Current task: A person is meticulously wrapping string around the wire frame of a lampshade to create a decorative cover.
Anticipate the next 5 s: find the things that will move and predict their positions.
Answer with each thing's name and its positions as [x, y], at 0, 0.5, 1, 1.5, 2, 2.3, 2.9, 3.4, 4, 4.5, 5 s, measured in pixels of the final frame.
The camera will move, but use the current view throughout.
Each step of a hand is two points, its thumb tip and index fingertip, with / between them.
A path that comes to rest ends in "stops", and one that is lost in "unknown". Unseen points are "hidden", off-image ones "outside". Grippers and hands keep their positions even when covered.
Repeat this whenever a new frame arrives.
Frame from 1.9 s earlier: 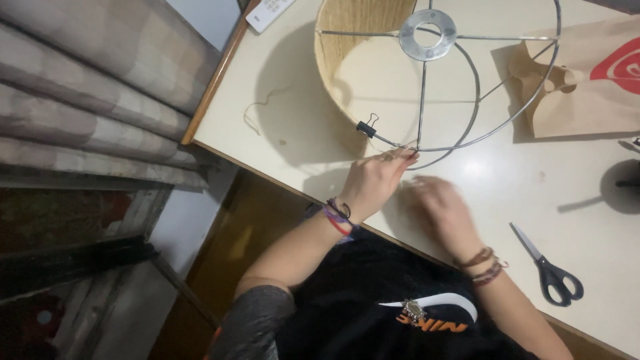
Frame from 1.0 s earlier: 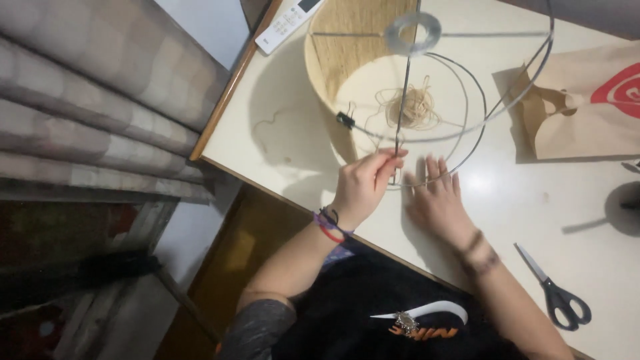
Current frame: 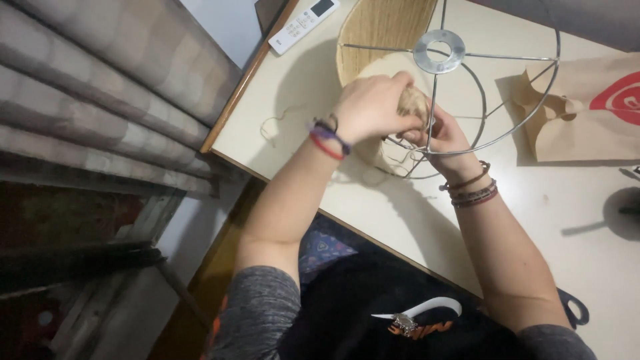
wire lampshade frame partly wrapped in twine: [438, 75] [439, 77] [439, 77] [439, 77] [439, 77] [439, 77] [388, 66] stops
ball of twine: [413, 104] [479, 180] [404, 210] [429, 182] [434, 189] [430, 191] [431, 212] [415, 192] [442, 191] [448, 202] [538, 183]
loose tangle of twine: [398, 155] [403, 169] [398, 175] [428, 190] [436, 199] [437, 196] [443, 201] [424, 210] [460, 184] [461, 189] [423, 190]
left hand: [419, 120]/[408, 88] [465, 189]/[481, 146] [409, 203]/[418, 208] [437, 183]/[442, 149] [428, 172]/[461, 171] [433, 178]/[447, 188] [439, 208]/[434, 204] [418, 177]/[429, 173] [452, 207]/[440, 193] [443, 213]/[441, 205] [398, 182]/[399, 183]
right hand: [397, 135]/[405, 91] [479, 170]/[445, 160] [459, 183]/[444, 192] [478, 192]/[474, 222] [450, 203]/[452, 196] [496, 139]/[479, 146] [454, 115]/[432, 126] [502, 180]/[500, 170] [462, 194]/[465, 189] [458, 209]/[464, 195] [544, 187]/[556, 186]

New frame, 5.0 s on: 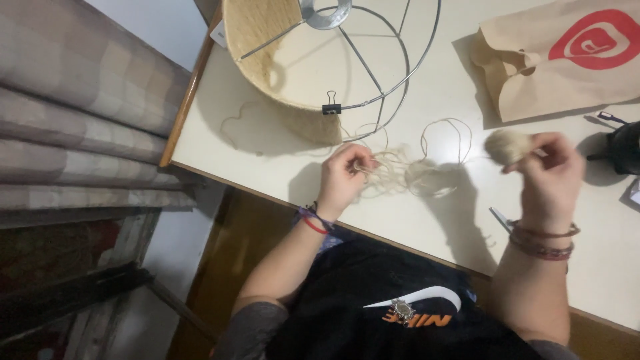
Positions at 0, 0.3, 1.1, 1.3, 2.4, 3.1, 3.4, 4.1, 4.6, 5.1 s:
wire lampshade frame partly wrapped in twine: [328, 50] [328, 50] [330, 44] [331, 47] [333, 54] [320, 74] [341, 75] [329, 50] [328, 65] [327, 64]
black binder clip: [331, 108] [331, 108] [334, 104] [334, 107] [431, 112] stops
ball of twine: [507, 147] [513, 119] [475, 133] stops
loose tangle of twine: [392, 172] [422, 194] [420, 202] [420, 202] [420, 202] [420, 202] [420, 202] [420, 202] [405, 189] [397, 186]
left hand: [367, 167]/[368, 169] [388, 203]/[407, 176] [335, 143]/[337, 136] [340, 141]/[350, 138] [338, 163]/[343, 160] [336, 170]/[337, 186] [342, 168]/[343, 172] [287, 74]/[276, 35] [323, 61]/[320, 85] [332, 61]/[327, 87]
right hand: [513, 149]/[525, 147] [518, 125]/[532, 123] [337, 116]/[334, 88] [338, 107]/[338, 91] [362, 129]/[363, 140] [358, 128]/[347, 137] [364, 160]/[344, 153] [376, 150]/[342, 138] [367, 62]/[329, 53] [360, 55]/[322, 38]

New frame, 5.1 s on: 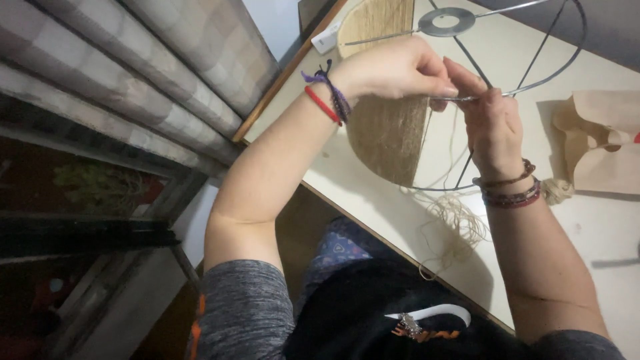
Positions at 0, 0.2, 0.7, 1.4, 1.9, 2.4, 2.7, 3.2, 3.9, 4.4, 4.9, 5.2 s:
wire lampshade frame partly wrapped in twine: [450, 90] [450, 87] [456, 83] [459, 84] [444, 85] [443, 76] [442, 68] [443, 76] [438, 77] [444, 72] stops
loose tangle of twine: [455, 220] [446, 206] [440, 143] [426, 143] [418, 133] [460, 119] [457, 103] [443, 131] [442, 131] [434, 134] [471, 159] [489, 207]
left hand: [455, 89]/[439, 110] [461, 67]/[447, 89] [423, 187]/[428, 198] [415, 189]/[415, 197] [420, 188]/[427, 192] [411, 184]/[418, 182] [410, 176]/[408, 190] [411, 180]/[416, 178] [411, 181]/[406, 199] [412, 177]/[403, 198] [412, 182]/[405, 201] [413, 182]/[406, 202]
right hand: [493, 90]/[449, 67] [490, 85]/[458, 82] [524, 74]/[505, 100] [532, 72]/[514, 98] [402, 121]/[428, 125] outside [511, 235]/[516, 250] [547, 122]/[538, 132] [522, 138]/[551, 112] [522, 217]/[525, 237] [504, 113]/[508, 99] outside

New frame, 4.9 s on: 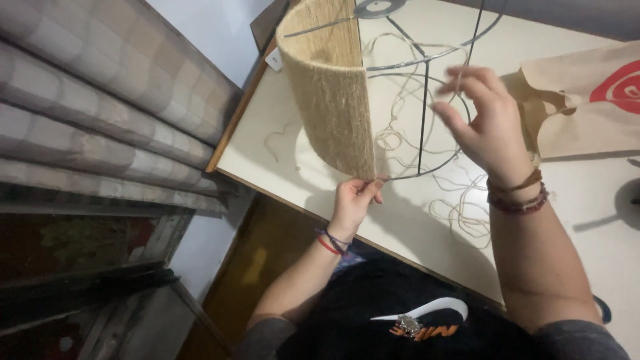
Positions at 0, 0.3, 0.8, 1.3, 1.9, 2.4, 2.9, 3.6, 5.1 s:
wire lampshade frame partly wrapped in twine: [388, 75] [390, 72] [391, 72] [385, 79] [391, 84] [406, 83] [405, 81] [404, 96] [421, 82]
loose tangle of twine: [425, 150] [457, 192] [450, 209] [450, 209] [450, 209] [450, 209] [450, 209] [431, 168] [434, 134]
left hand: [381, 180]/[378, 200] [382, 180]/[379, 201] [390, 178]/[387, 197] [392, 180]/[388, 192] [382, 186]/[383, 192] [388, 196]/[387, 192] [372, 126]/[367, 111] [416, 90]/[389, 126] [388, 190]/[397, 193]
right hand: [443, 102]/[446, 87] [603, 113]/[589, 73] [470, 175]/[477, 161] [408, 159]/[398, 162] [397, 189]/[382, 179] [414, 187]/[390, 174] [415, 188]/[388, 174] [449, 92]/[397, 91] [481, 90]/[478, 87]

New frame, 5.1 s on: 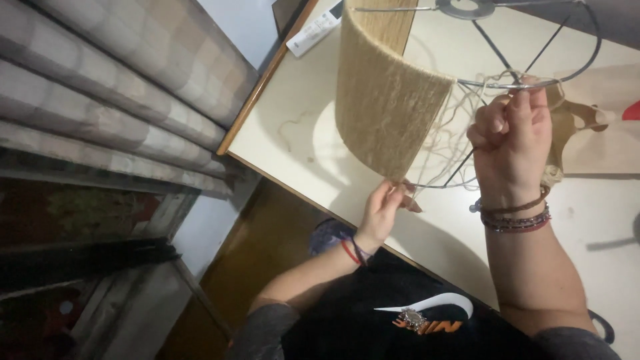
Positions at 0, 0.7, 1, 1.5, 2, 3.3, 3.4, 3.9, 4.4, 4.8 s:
wire lampshade frame partly wrapped in twine: [455, 80] [434, 75] [441, 76] [437, 80] [441, 79] [435, 76] [433, 78] [434, 82] [448, 84] [433, 83]
loose tangle of twine: [455, 135] [450, 119] [454, 120] [484, 91] [479, 125] [459, 123] [458, 133] [470, 163] [482, 128] [471, 123]
left hand: [404, 189]/[413, 193] [414, 182]/[422, 187] [418, 185]/[421, 189] stops
right hand: [522, 95]/[519, 91] [468, 109]/[472, 118] [454, 111]/[465, 93] [445, 113]/[445, 113] [472, 196]/[483, 197] [505, 208]/[515, 222] [497, 213]/[507, 221] [555, 104]/[537, 106] [591, 171]/[590, 189] [456, 174]/[469, 164]

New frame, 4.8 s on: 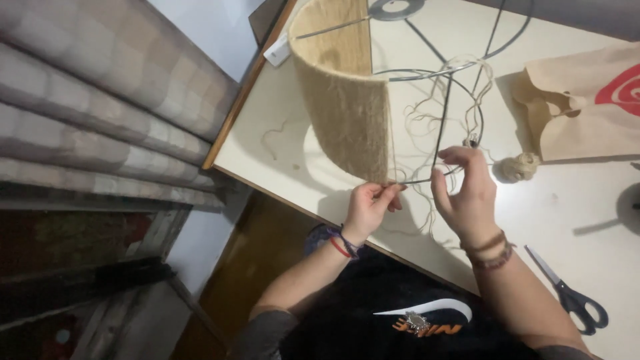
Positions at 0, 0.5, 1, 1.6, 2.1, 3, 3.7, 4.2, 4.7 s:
wire lampshade frame partly wrapped in twine: [405, 80] [398, 82] [400, 87] [420, 78] [413, 85] [414, 85] [416, 77] [422, 77] [400, 75]
loose tangle of twine: [445, 115] [445, 115] [445, 115] [445, 115] [438, 145] [429, 133] [431, 127] [431, 126] [427, 114]
left hand: [400, 183]/[402, 197] [384, 181]/[380, 204] [387, 182]/[386, 191] [394, 166]/[390, 155] [414, 98]/[407, 101] [426, 78]/[426, 95] [415, 227]/[419, 223] [391, 179]/[395, 173] [390, 177]/[398, 173]
right hand: [434, 168]/[445, 157] [412, 169]/[405, 165] [410, 184]/[394, 180] [422, 188]/[397, 171] [466, 106]/[418, 109] [459, 95]/[436, 97] [477, 80]/[464, 111] [479, 75]/[473, 111] [440, 119]/[454, 115]

